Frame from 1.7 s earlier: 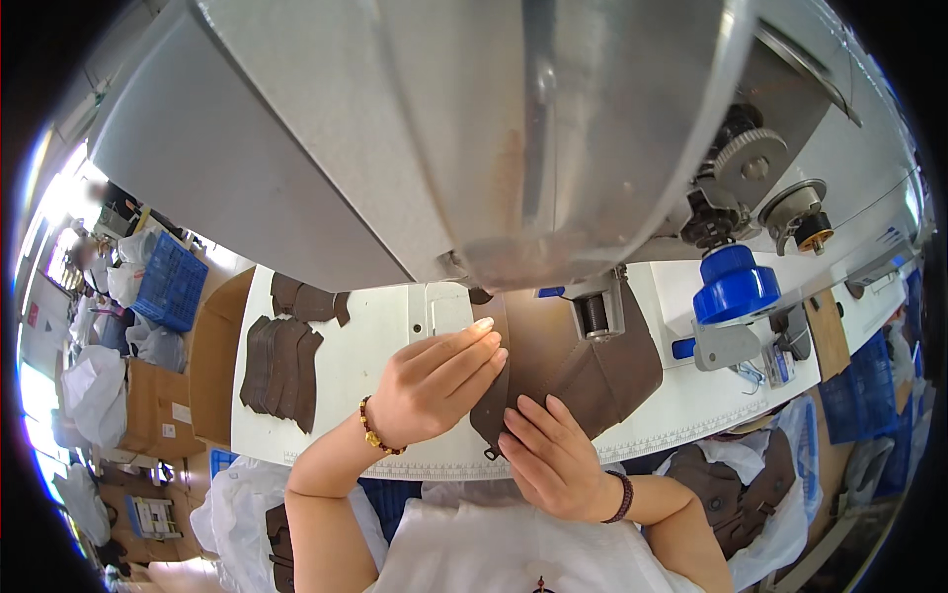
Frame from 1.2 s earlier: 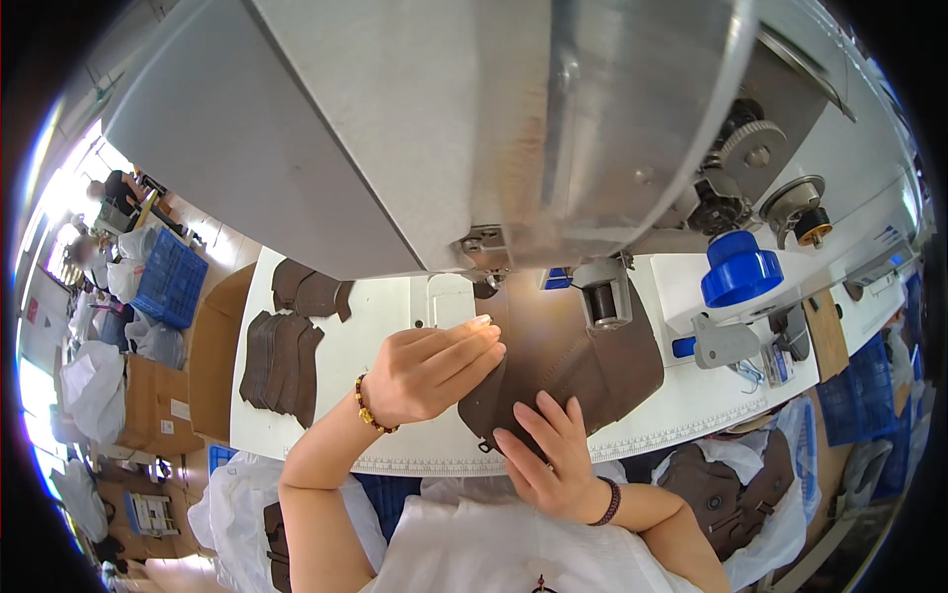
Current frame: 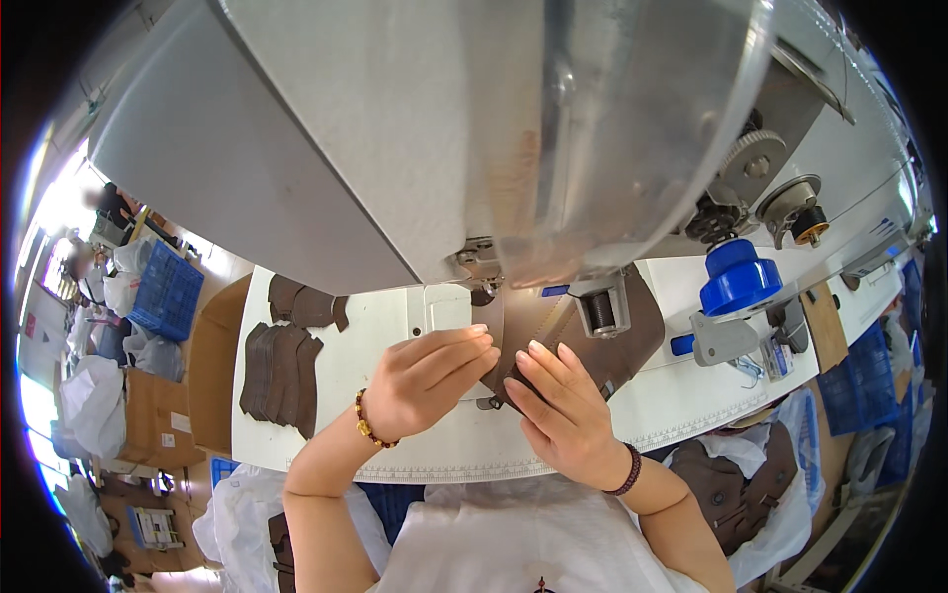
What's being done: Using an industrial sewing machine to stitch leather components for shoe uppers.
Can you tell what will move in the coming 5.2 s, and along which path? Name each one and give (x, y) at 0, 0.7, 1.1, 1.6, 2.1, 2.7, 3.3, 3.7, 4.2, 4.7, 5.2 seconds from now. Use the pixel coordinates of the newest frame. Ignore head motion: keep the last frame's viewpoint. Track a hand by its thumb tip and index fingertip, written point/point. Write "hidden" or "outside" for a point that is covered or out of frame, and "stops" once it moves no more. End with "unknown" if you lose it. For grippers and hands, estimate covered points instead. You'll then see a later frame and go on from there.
brown leather shoe upper with zipper: (563, 329) (544, 308) (538, 307) (535, 305) (542, 307) (538, 312) (535, 313) (550, 303) (564, 310) (570, 301) (562, 310)
left hand: (475, 363)/(492, 348) (468, 363)/(491, 350) (472, 371)/(493, 356) (478, 369)/(488, 361) (479, 356)/(491, 351) (479, 332)/(493, 319) (483, 331)/(493, 318) (480, 324)/(494, 309) (477, 318)/(492, 303) (602, 341)/(589, 349) (571, 330)/(561, 346)
right hand: (528, 404)/(517, 379) (526, 382)/(523, 356) (527, 379)/(523, 356) (542, 381)/(530, 355) (549, 376)/(536, 354) (558, 344)/(531, 320) (579, 361)/(542, 331) (578, 351)/(539, 318) (559, 334)/(562, 284) (579, 328)/(578, 301) (571, 302)/(571, 294)

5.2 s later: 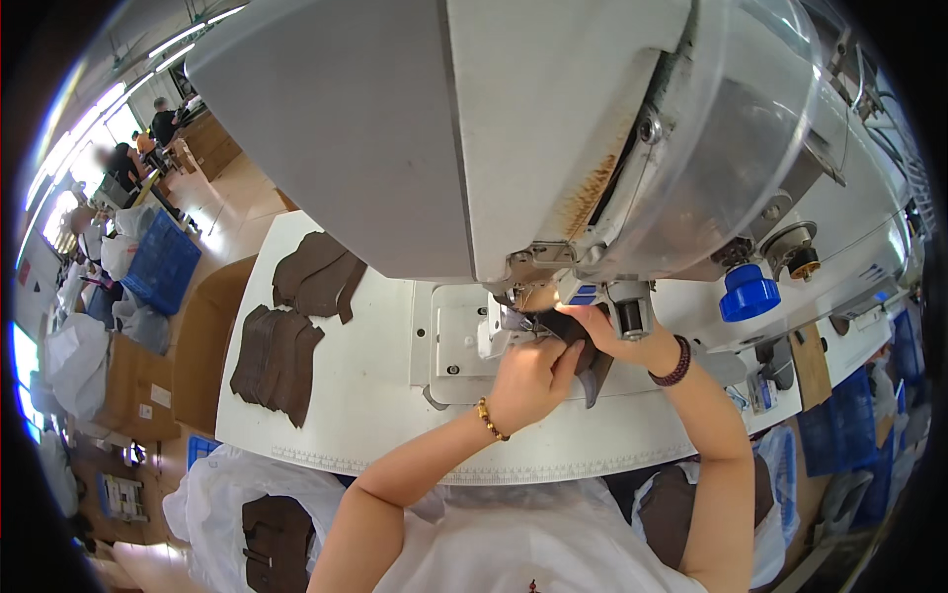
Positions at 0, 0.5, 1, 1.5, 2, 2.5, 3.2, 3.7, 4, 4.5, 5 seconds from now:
brown leather shoe upper with zipper: (567, 326) (551, 307) (556, 318) (549, 307) (575, 322) (582, 319) (574, 303) (530, 305) (529, 305) (525, 305) hidden
left hand: (575, 346)/(563, 360) (577, 350)/(578, 346) (580, 354)/(570, 362) (561, 344)/(551, 350) (581, 331)/(564, 354) (589, 331)/(583, 359) (472, 313)/(479, 299) (481, 318)/(510, 307) (479, 322)/(510, 311) (487, 322)/(511, 310) (482, 313)/(488, 316)
right hand: (576, 319)/(577, 311) (534, 335)/(548, 311) (557, 309)/(569, 290) (572, 301)/(590, 281) (578, 296)/(592, 280) (582, 249)/(594, 227) (546, 344)/(551, 330) (560, 340)/(547, 320) (569, 349)/(543, 322) (582, 343)/(544, 315) (574, 337)/(554, 322)

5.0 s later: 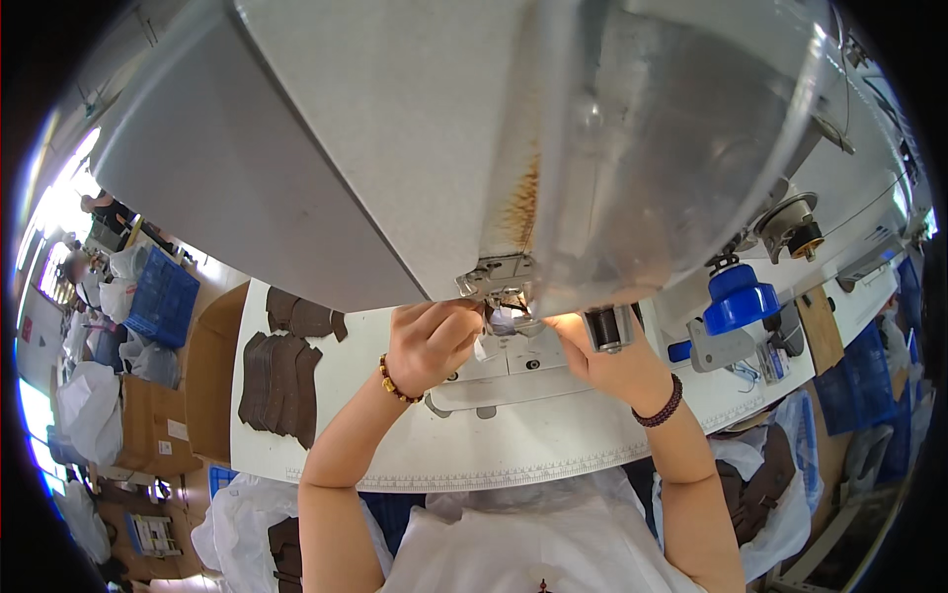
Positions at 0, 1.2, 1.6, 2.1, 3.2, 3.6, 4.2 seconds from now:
brown leather shoe upper with zipper: hidden (630, 400) (595, 457) (352, 547) (281, 560) stops
brown leather shoe upper with round badge: (738, 498) (738, 498) (738, 498) (738, 498) (738, 498) (712, 505) (752, 526)
left hand: (470, 318)/(474, 322) (533, 397)/(550, 378) (508, 444)/(518, 425) (259, 499)/(255, 506) (315, 428)/(314, 417) (426, 423)/(430, 412) (413, 377)/(411, 367)
right hand: (568, 332)/(544, 319) (583, 477)/(580, 457) (667, 434)/(684, 365) (476, 475)/(463, 421) (798, 421)/(802, 420) (716, 509)/(732, 499) (839, 416)/(831, 406)

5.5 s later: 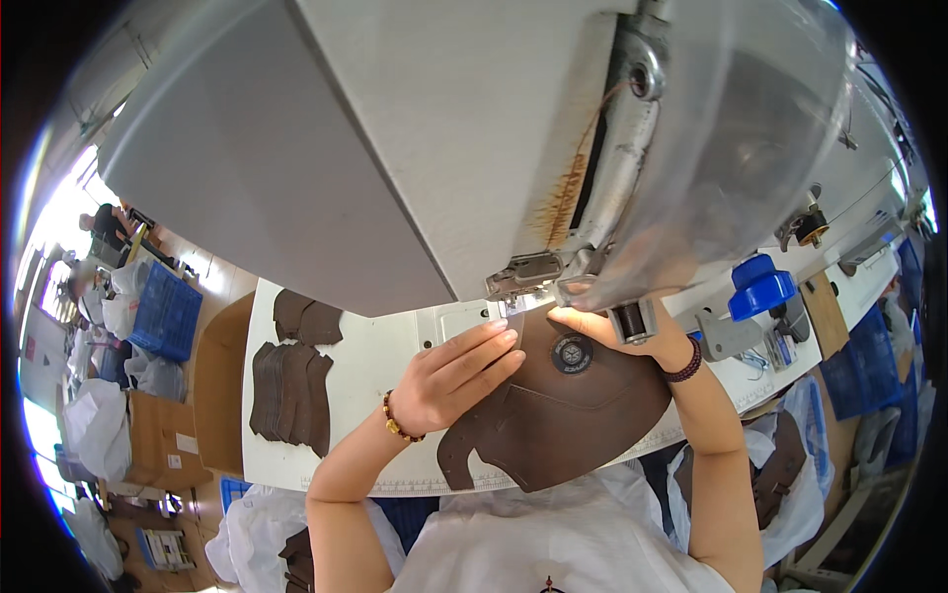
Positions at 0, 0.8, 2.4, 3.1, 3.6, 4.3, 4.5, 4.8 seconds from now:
brown leather shoe upper with round badge: (560, 400) (562, 401) (569, 387) (572, 386) (374, 432) (284, 413) (405, 416) (548, 386)
left hand: (491, 367)/(513, 351) (497, 366)/(515, 353) (505, 354)/(514, 327) (506, 352)/(525, 320) (548, 346)/(541, 318) (556, 345)/(547, 312) (540, 354)/(539, 322) (509, 353)/(518, 315)
right hand: (566, 322)/(571, 296) (563, 324)/(565, 295) (579, 298)/(564, 268) (612, 291)/(620, 274) (614, 425)/(605, 380) (616, 420)/(610, 381) (592, 434)/(591, 384) (595, 427)/(569, 396)

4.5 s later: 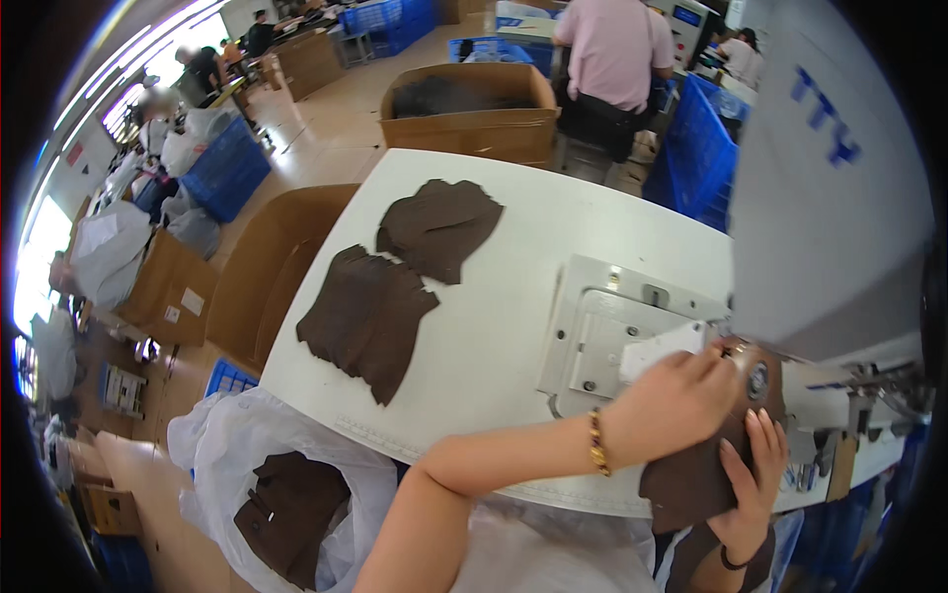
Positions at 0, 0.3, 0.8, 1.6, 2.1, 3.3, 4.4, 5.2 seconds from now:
brown leather shoe upper with round badge: (711, 449) (706, 437) (708, 436) (713, 429) (717, 421) (721, 398) (719, 378) (708, 372)
left hand: (708, 403)/(722, 375) (698, 394)/(727, 365) (656, 414)/(683, 405) (666, 421)/(686, 412) (677, 405)/(698, 390) (666, 383)/(708, 364) (669, 430)/(683, 429) (678, 421)/(695, 421)
right hand: (700, 489)/(725, 446) (708, 484)/(711, 451) (704, 484)/(706, 448) (706, 481)/(706, 445) (723, 457)/(722, 421) (732, 414)/(733, 384) (714, 424)/(722, 412) (722, 421)/(716, 398)

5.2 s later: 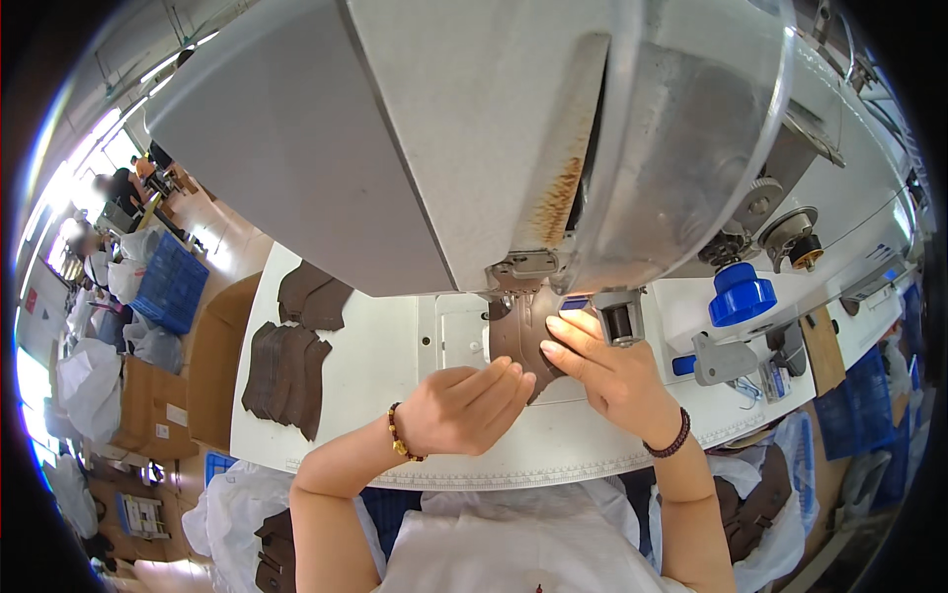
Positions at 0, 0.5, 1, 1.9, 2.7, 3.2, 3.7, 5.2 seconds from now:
brown leather shoe upper with round badge: (530, 329) (536, 317) (538, 317) (539, 318) (562, 346) (571, 355) (582, 341) (623, 350)
left hand: (510, 383)/(524, 378) (517, 355)/(520, 350) (504, 338)/(518, 331) (495, 341)/(510, 331) (490, 335)/(504, 320) (485, 325)/(496, 313) (493, 335)/(506, 317) (536, 449)/(525, 437)
right hand: (584, 369)/(554, 350) (594, 336)/(557, 322) (589, 330)/(549, 306) (587, 336)/(547, 316) (585, 335)/(547, 307) (581, 322)/(547, 297) (607, 328)/(588, 295) (564, 378)/(554, 375)

